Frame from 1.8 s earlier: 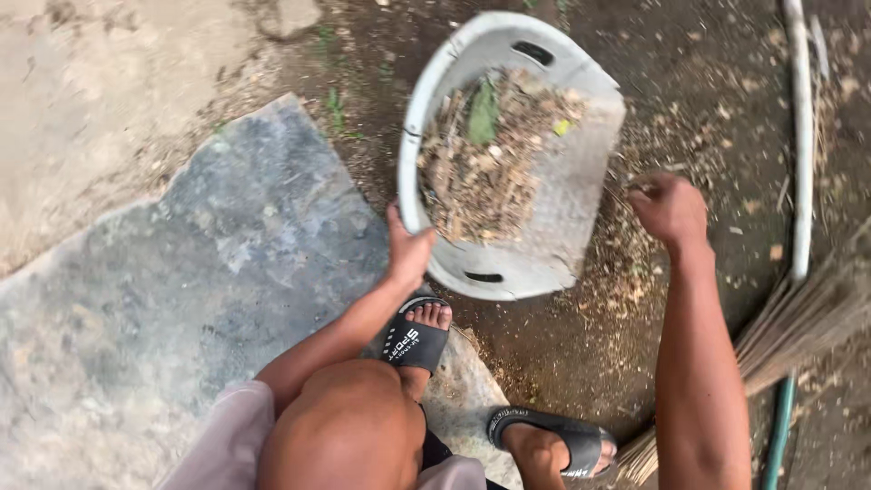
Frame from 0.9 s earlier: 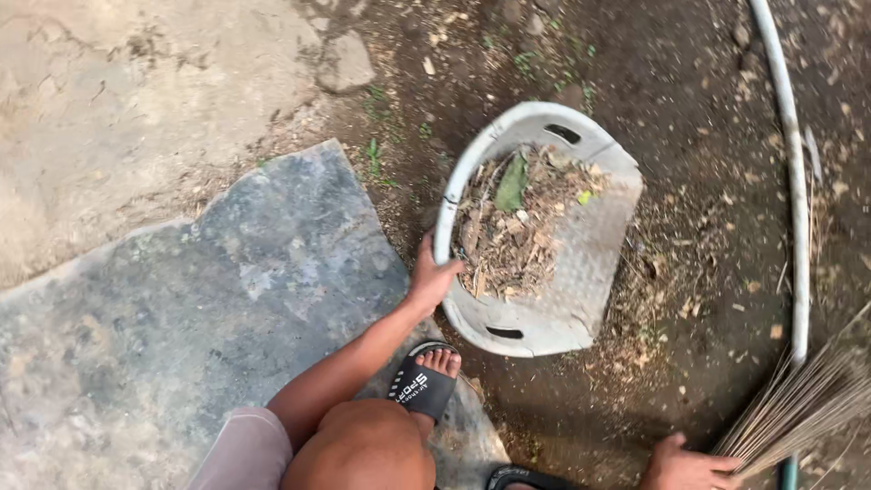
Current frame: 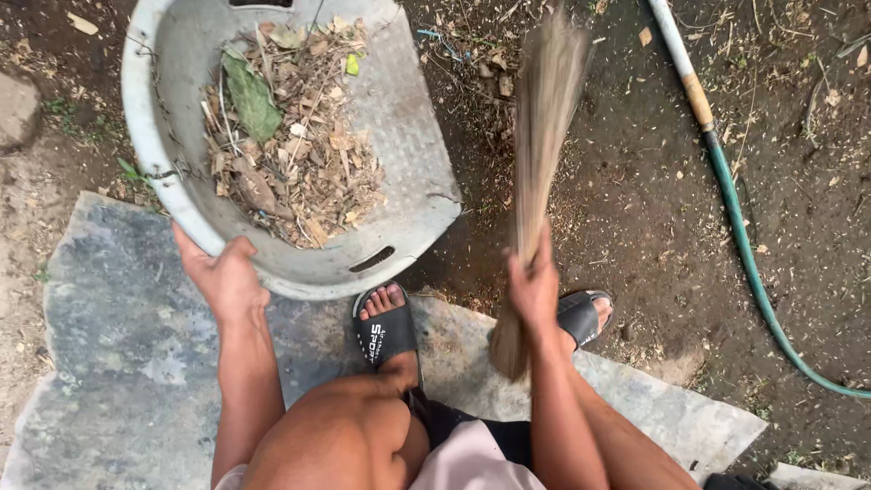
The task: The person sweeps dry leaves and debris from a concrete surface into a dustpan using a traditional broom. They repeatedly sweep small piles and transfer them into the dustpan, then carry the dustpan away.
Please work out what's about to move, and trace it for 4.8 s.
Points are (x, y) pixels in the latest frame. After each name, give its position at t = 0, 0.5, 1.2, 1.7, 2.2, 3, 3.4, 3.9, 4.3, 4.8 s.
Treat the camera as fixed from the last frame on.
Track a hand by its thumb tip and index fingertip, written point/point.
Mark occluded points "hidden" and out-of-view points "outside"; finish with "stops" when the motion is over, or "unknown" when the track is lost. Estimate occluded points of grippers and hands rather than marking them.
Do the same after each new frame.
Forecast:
gray plastic basket dustpan: (288, 143) (291, 147) (285, 138) (287, 137) (293, 150) (291, 161) (273, 175) (263, 182) (250, 190) (258, 209)
traditional stick broom: (538, 184) (587, 49) (558, 202) (546, 186) (479, 267) (544, 253) (503, 228) (557, 278) (423, 322) (478, 301)
left hand: (249, 246)/(186, 201) (255, 248)/(194, 211) (236, 223)/(180, 177) (240, 221)/(177, 176) (252, 234)/(191, 190) (248, 244)/(187, 203) (237, 262)/(171, 224) (219, 279)/(160, 234) (214, 293)/(160, 247) (230, 314)/(167, 280)
right hand: (514, 251)/(553, 219) (594, 81)/(609, 69) (589, 253)/(610, 213) (560, 231)/(582, 196) (485, 332)/(507, 304) (536, 308)/(569, 279) (494, 281)/(517, 242) (542, 336)/(560, 311) (483, 410)/(501, 366) (492, 351)/(517, 309)

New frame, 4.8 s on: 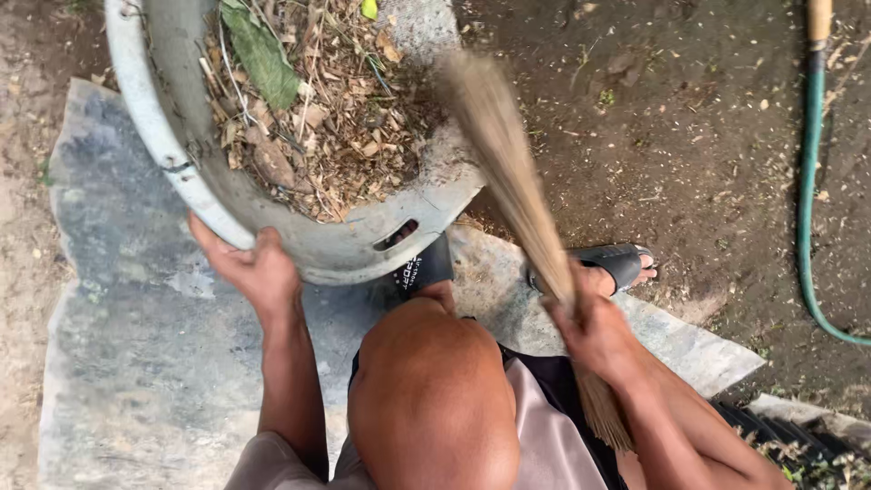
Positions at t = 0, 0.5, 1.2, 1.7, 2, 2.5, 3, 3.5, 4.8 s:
gray plastic basket dustpan: (293, 120) (292, 132) (214, 182) (221, 188) (224, 189) (202, 251) (223, 242) (265, 66) (156, 204)
traditional stick broom: (533, 238) (548, 231) (489, 159) (531, 84) (592, 89) (533, 119) (647, 23) outside (736, 14)
left hand: (269, 242)/(196, 202) (273, 250)/(201, 215) (243, 305)/(165, 289) (251, 305)/(177, 290) (256, 306)/(181, 293) (249, 356)/(181, 349) (256, 366)/(195, 356) (262, 219)/(250, 191) (215, 319)/(163, 319)
right hand: (549, 294)/(579, 250) (574, 297)/(596, 245) (538, 204)/(540, 174) (549, 132)/(551, 72) (605, 169)/(623, 104) (539, 188)/(550, 146) (622, 92)/(674, 39) (684, 73)/(750, 16) (577, 74)/(582, 68)

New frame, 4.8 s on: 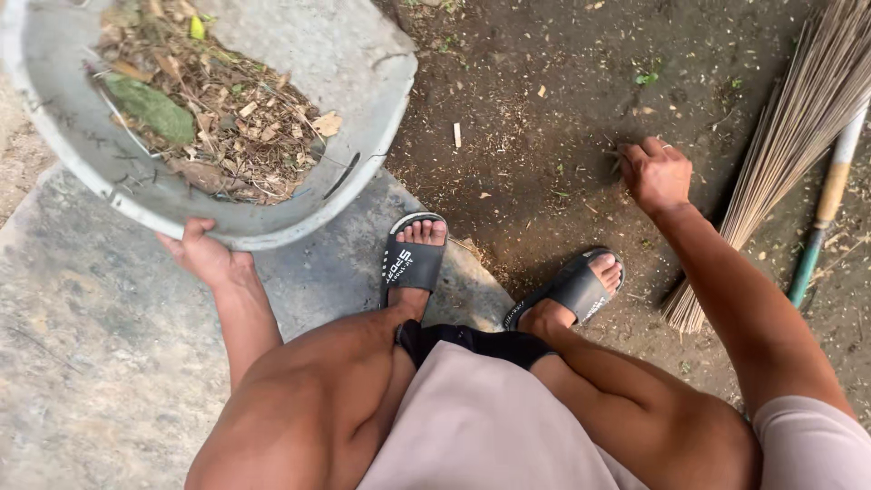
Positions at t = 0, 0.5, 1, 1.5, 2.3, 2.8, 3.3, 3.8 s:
gray plastic basket dustpan: (211, 98) (205, 104) (205, 104) (205, 104) (212, 70) (254, 69) outside outside
traditional stick broom: (776, 157) (776, 157) (776, 157) (776, 157) (776, 157) (776, 157) (776, 157) (777, 175)
left hand: (206, 226)/(158, 206) (324, 230)/(335, 221) (370, 189)/(339, 141) (132, 191)/(43, 215) (258, 220)/(263, 201) (287, 230)/(277, 206) (403, 96)/(403, 84) (562, 86)/(541, 104)
right hand: (619, 156)/(625, 154) (525, 152)/(531, 146) (459, 130)/(468, 123) (386, 76)/(416, 38) (643, 84)/(655, 76) (530, 31)/outside (759, 202)/(825, 172) (704, 271)/(764, 260)

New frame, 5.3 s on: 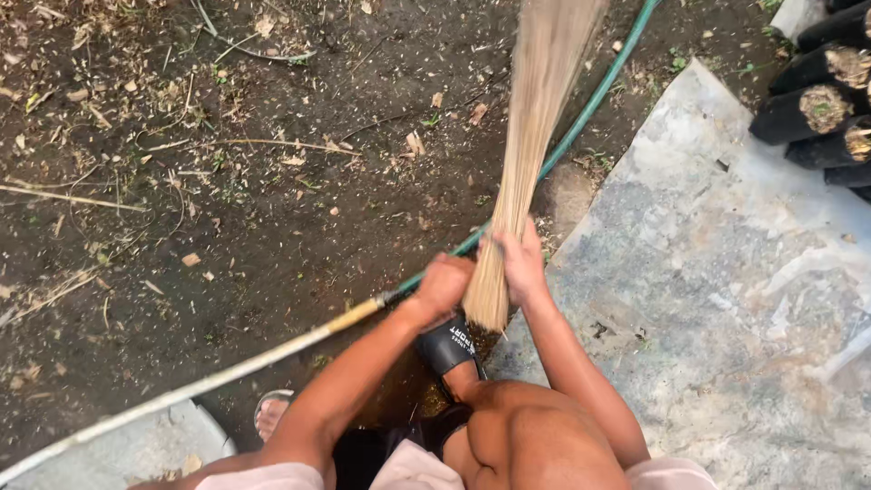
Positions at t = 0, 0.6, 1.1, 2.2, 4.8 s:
traditional stick broom: (524, 157) (579, 120) (467, 121) (440, 70) (440, 70)
small green weed tuft: hidden hidden hidden (625, 77) outside
left hand: (469, 280)/(468, 277) (397, 274)/(388, 251) (406, 264)/(404, 244) (523, 218)/(521, 172) (540, 144)/(504, 90)
right hand: (500, 235)/(504, 220) (543, 155)/(576, 135) (469, 175)/(495, 145) (636, 93)/(637, 89) outside

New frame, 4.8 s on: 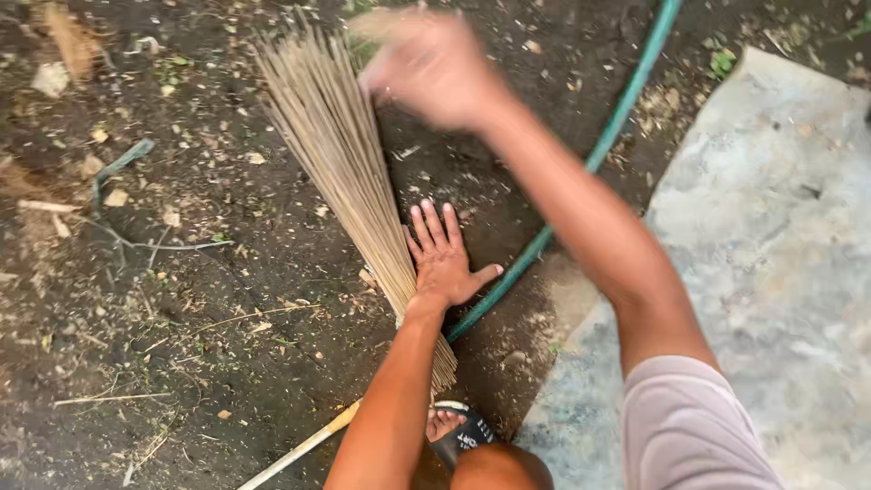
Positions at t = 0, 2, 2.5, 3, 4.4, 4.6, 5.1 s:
traditional stick broom: (357, 197) (357, 197) (357, 197) (357, 197) (317, 341) (372, 326) (355, 377)
small green weed tuft: (365, 44) (230, 169) (230, 169) (230, 169) hidden hidden hidden
left hand: (499, 269)/(440, 205) (503, 270)/(441, 207) (504, 269)/(444, 206) (502, 271)/(440, 204) (357, 485)/(330, 477) outside/(335, 483) outside/(346, 478)

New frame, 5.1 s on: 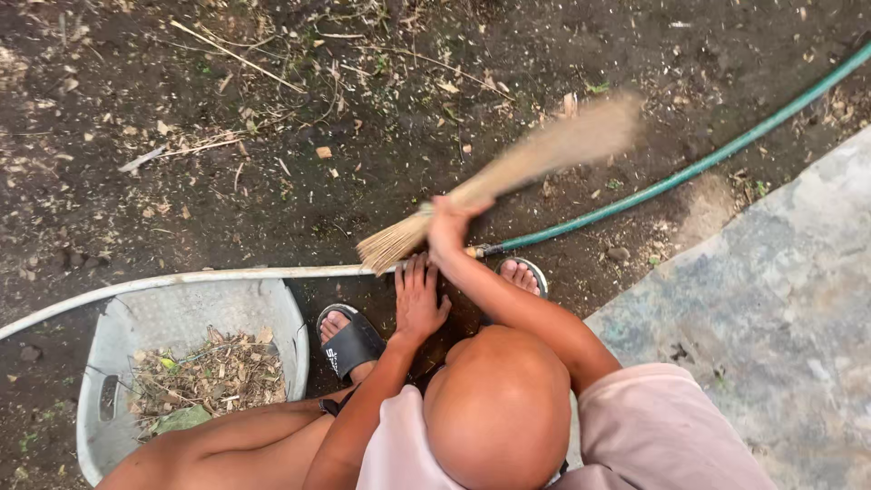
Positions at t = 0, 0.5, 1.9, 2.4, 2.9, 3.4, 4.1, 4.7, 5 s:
traditional stick broom: (497, 180) (454, 130) (429, 92) (442, 73) (348, 215) (450, 175) (262, 249) (220, 233) (281, 151)
right hand: (438, 191)/(491, 195) (418, 155)/(467, 128) (411, 73)/(421, 23) (448, 167)/(458, 152) (391, 234)/(397, 203) (486, 221)/(518, 206) (326, 250)/(321, 220) (293, 249)/(303, 222) (304, 171)/(333, 148)

